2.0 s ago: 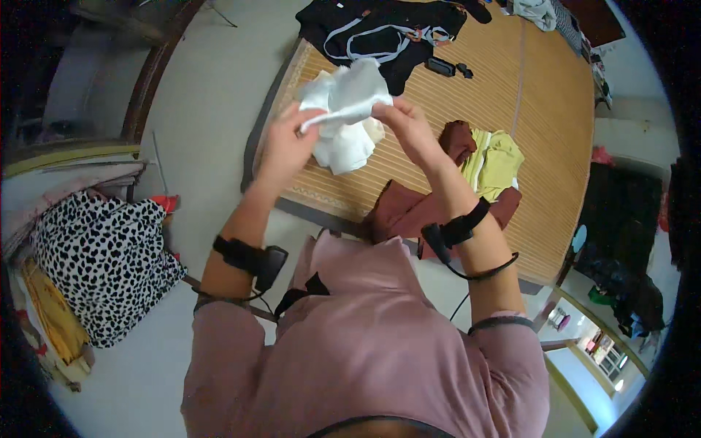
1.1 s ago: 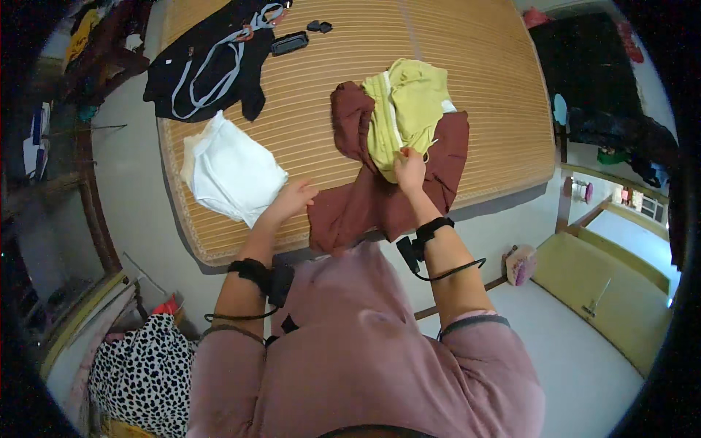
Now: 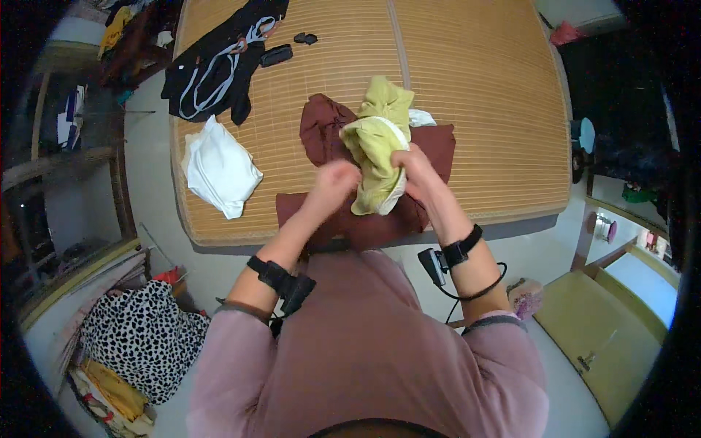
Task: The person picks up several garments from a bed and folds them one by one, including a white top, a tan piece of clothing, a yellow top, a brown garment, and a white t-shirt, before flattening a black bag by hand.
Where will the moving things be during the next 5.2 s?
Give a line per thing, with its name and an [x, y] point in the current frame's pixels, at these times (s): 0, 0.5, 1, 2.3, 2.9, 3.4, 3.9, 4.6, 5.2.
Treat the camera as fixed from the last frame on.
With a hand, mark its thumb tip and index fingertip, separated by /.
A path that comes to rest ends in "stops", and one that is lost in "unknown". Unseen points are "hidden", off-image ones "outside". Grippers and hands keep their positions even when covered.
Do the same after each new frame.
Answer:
yellow-green shorts: [380, 148] [331, 254] [225, 327] [285, 342] [310, 333] [269, 363] [250, 264] [226, 289] [162, 303]
left hand: [366, 190]/[366, 177] [300, 161]/[335, 163] [203, 201]/[247, 203] [198, 314]/[223, 237] [219, 247]/[234, 208] [209, 218]/[242, 186] [184, 184]/[213, 169] [131, 202]/[157, 184] unknown
right hand: [388, 165]/[373, 146] [408, 177]/[401, 143] [277, 271]/[269, 237] [369, 224]/[366, 204] [322, 246]/[294, 226] [311, 315]/[283, 275] [385, 183]/[379, 120] [290, 208]/[273, 195] [281, 202]/[270, 185]

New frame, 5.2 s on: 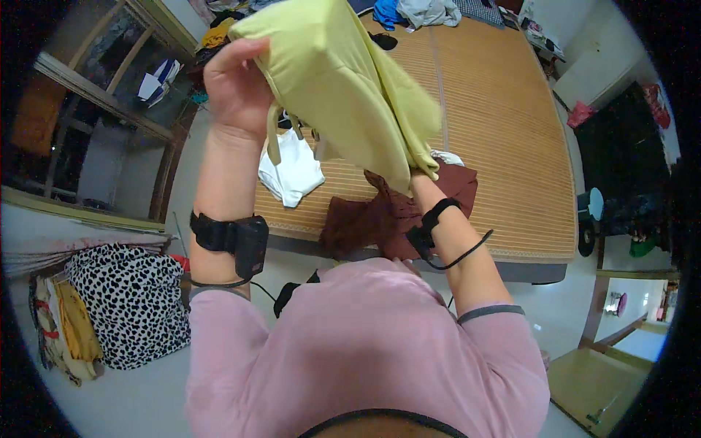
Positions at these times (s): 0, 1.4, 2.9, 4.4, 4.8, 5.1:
yellow-green shorts: [345, 88] [353, 137] [394, 124] [404, 188] [406, 187] [414, 165]
left hand: [237, 42]/[265, 17] [316, 68]/[330, 66] [306, 91]/[317, 81] [348, 228]/[350, 217] [353, 217]/[355, 200] [411, 179]/[407, 164]
right hand: [360, 162]/[352, 156] [389, 131]/[387, 116] [505, 90]/[493, 85] [440, 246]/[441, 238] [441, 233]/[447, 219] [419, 190]/[423, 169]

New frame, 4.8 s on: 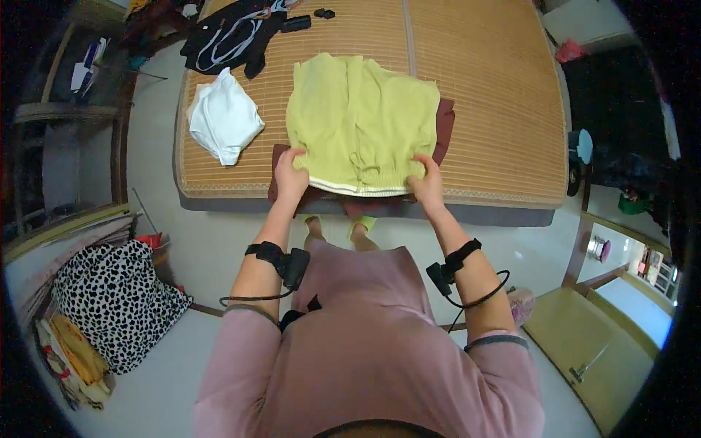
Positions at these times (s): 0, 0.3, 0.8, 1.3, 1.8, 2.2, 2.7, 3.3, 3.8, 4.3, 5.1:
yellow-green shorts: [361, 125] [362, 104] [341, 119] [358, 106] [287, 52] [299, 94] [322, 140] [332, 143] [308, 138] [240, 123] [239, 126]
brown trousers: [444, 129] [444, 129] [444, 129] [444, 129] [444, 129] [444, 129] [444, 129] [444, 129] [444, 129] [444, 129] [359, 140]
left hand: [299, 169]/[299, 148] [359, 125]/[352, 104] [339, 110]/[353, 70] [292, 115]/[290, 63] [215, 37]/[213, 10] [270, 168]/[269, 143] [297, 153]/[289, 139] [307, 162]/[295, 167] [278, 151]/[295, 146] [213, 153]/[225, 143] [231, 149]/[226, 145]
right hand: [410, 179]/[417, 161] [373, 138]/[378, 107] [379, 115]/[384, 62] [407, 68]/[394, 33] [347, 4]/outside [352, 133]/[348, 113] [356, 133]/[359, 112] [352, 146]/[374, 141] [285, 126]/[291, 129] [209, 98]/[217, 98] [331, 137]/[335, 131]

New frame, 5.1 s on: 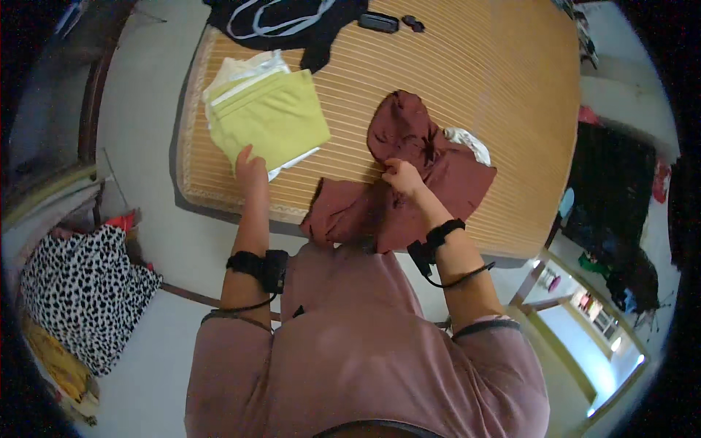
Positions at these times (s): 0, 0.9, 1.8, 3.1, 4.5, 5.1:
brown trousers: [411, 186] [451, 205] outside outside outside outside
left hand: [262, 157]/[251, 146] [374, 190]/[352, 170] [319, 301]/[307, 284] outside [323, 338]/[331, 325] [276, 416]/[285, 393]
right hand: [383, 173]/[385, 164] [412, 205]/[410, 184] [491, 338]/[497, 336] outside unknown

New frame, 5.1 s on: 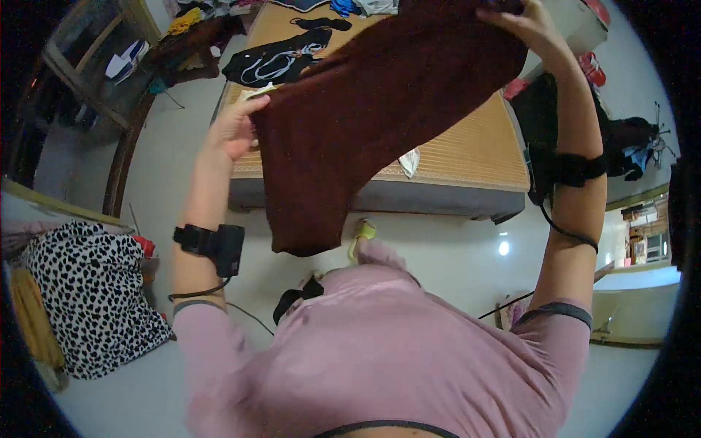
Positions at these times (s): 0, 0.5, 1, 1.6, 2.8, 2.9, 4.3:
brown trousers: [367, 115] [401, 60] [457, 26] [371, 120] [363, 133] [363, 132] [348, 150]
left hand: [264, 95]/[274, 92] outside/[341, 1] outside [313, 139]/[312, 143] [330, 159]/[323, 165] [331, 157]/[325, 164] [316, 156]/[306, 162]

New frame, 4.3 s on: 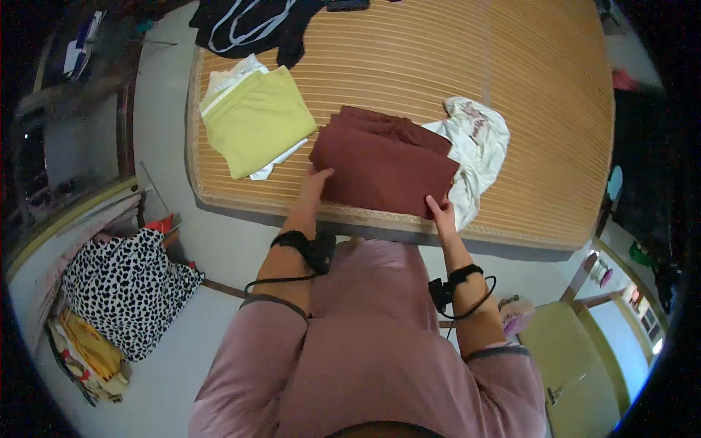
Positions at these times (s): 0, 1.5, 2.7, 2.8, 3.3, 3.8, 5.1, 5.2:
brown trousers: [383, 162] [268, 112] [254, 118] stops
white printed t-shirt: [474, 151] [474, 151] [408, 182] [396, 207] [401, 211] [287, 323] [377, 317] [395, 335]
left hand: [333, 170]/[322, 163] [241, 143]/[221, 139] [363, 172]/[362, 142] [361, 169]/[361, 160] [304, 202]/[302, 196] [221, 322]/[261, 324] outside outside
right hand: [426, 198]/[435, 190] [384, 154]/[386, 151] [393, 231]/[392, 218] [407, 240]/[405, 223] [520, 251]/[529, 236] [321, 328]/[334, 294] [497, 321]/[506, 298] [458, 333]/[463, 302]

